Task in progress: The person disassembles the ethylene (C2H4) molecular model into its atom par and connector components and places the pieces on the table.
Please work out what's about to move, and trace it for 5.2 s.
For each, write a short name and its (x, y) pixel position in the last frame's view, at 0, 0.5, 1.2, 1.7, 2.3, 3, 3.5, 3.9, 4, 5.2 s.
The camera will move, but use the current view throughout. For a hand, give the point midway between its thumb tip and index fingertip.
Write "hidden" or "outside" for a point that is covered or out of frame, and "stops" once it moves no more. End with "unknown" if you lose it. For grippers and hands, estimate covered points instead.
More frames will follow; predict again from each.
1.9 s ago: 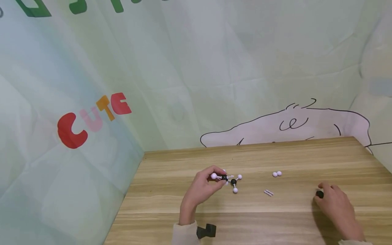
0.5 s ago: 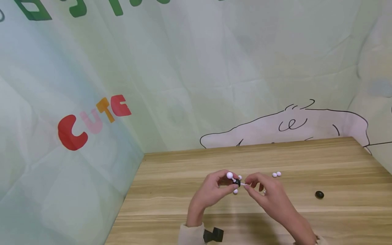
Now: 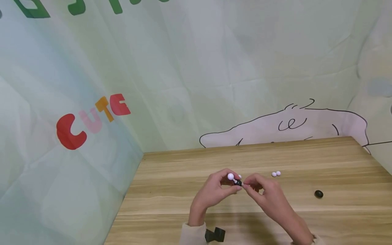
black carbon atom ball: (238, 183) (229, 180) (216, 176) (222, 176) (228, 178) (232, 180) (234, 184) (232, 186) stops
white hydrogen atom ball: (231, 176) (221, 173) (208, 168) (219, 167) (229, 168) (242, 177) (246, 184) (245, 187) (245, 187) (244, 190)
white hydrogen atom ball: hidden hidden (213, 187) (214, 185) (215, 181) (222, 178) hidden hidden hidden hidden
white connector stick: (243, 185) (252, 182) (271, 183) (268, 189) (269, 190) hidden hidden hidden hidden hidden
white connector stick: (235, 180) (225, 177) (213, 173) (221, 172) (229, 174) (237, 179) (240, 185) (239, 187) stops
right hand: (236, 184) (246, 183) (264, 183) (261, 188) (261, 187) (251, 177) (235, 183) (234, 185) (234, 185) (235, 189)

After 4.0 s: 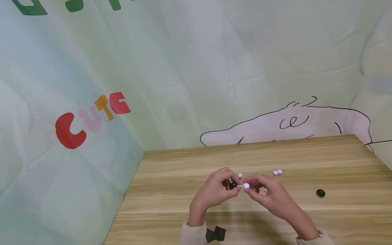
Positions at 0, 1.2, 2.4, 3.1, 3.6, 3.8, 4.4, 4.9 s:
black carbon atom ball: (233, 185) (232, 187) hidden (212, 177) (217, 177) (216, 177) (218, 178) (222, 178)
white hydrogen atom ball: (246, 186) (246, 189) hidden (288, 167) (286, 170) stops
white connector stick: (240, 186) (240, 188) hidden (218, 177) (223, 177) (222, 177) (224, 177) (229, 178)

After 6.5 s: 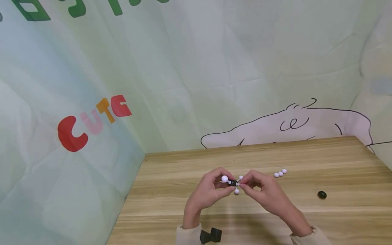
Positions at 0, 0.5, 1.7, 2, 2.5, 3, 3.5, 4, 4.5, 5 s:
black carbon atom ball: (232, 183) (202, 173) (222, 180) (225, 181) (232, 183) (232, 188) (232, 189) (231, 190) stops
white hydrogen atom ball: (225, 179) (195, 170) (224, 171) (231, 174) (243, 179) (245, 186) (246, 189) (245, 190) stops
white connector stick: (238, 184) (268, 172) (273, 190) stops
white connector stick: (229, 182) (199, 172) (223, 176) (228, 178) (238, 182) (239, 187) (239, 190) (239, 191) stops
left hand: (227, 183) (200, 174) (217, 179) (222, 181) (230, 184) (233, 188) (231, 190) (230, 191) stops
right hand: (232, 184) (260, 174) (266, 188) (264, 184) (240, 179) (234, 185) (235, 188) (235, 190) stops

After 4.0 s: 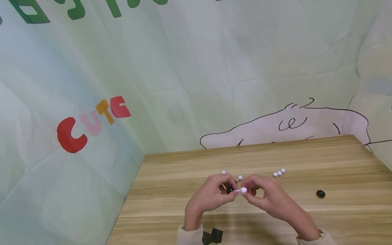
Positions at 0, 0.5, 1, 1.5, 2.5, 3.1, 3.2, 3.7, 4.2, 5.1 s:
black carbon atom ball: (230, 190) (228, 191) (228, 191) (227, 192) (219, 192) (207, 184) (209, 186) (211, 185) (213, 186) (218, 185)
white hydrogen atom ball: (244, 190) (242, 191) (242, 192) (242, 193) (250, 189) (291, 164) (292, 165) (288, 169) stops
white connector stick: (238, 191) (236, 192) (236, 193) (237, 193) (229, 192) (214, 184) (217, 186) (219, 185) (221, 185) (225, 184)
left hand: (229, 191) (228, 192) (227, 192) (227, 194) (217, 192) (208, 185) (209, 186) (211, 185) (212, 186) (216, 185)
right hand: (233, 189) (232, 191) (233, 191) (232, 193) (243, 187) (280, 163) (282, 165) (279, 168) (277, 168) (279, 156)

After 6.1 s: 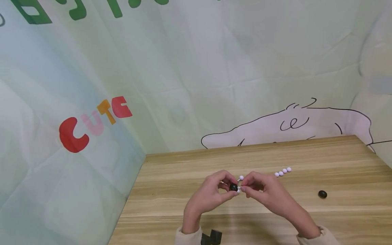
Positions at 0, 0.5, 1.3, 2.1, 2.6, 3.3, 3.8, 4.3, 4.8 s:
black carbon atom ball: (233, 187) (233, 189) (214, 182) (218, 184) (231, 187) (251, 188) (276, 189) (291, 192) (301, 191)
white connector stick: (239, 188) (240, 190) (274, 179) (276, 188) stops
left hand: (230, 187) (229, 190) (211, 182) (214, 185) (226, 188) (246, 188) (268, 189) (284, 191) (293, 191)
right hand: (233, 187) (234, 189) (267, 180) (268, 187) (269, 187) (277, 177) (296, 169) (312, 166) (323, 166)

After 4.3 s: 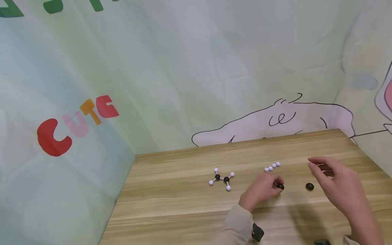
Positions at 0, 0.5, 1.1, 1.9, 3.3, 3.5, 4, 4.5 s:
black carbon atom ball: (280, 186) (289, 186) (295, 185) (301, 186) stops
left hand: (273, 185) (282, 186) (287, 185) (291, 184) (278, 180) (271, 179) (248, 173) (224, 177)
right hand: (299, 161) (310, 160) (314, 162) (315, 164) (305, 164) (302, 164) (299, 164) (298, 165)

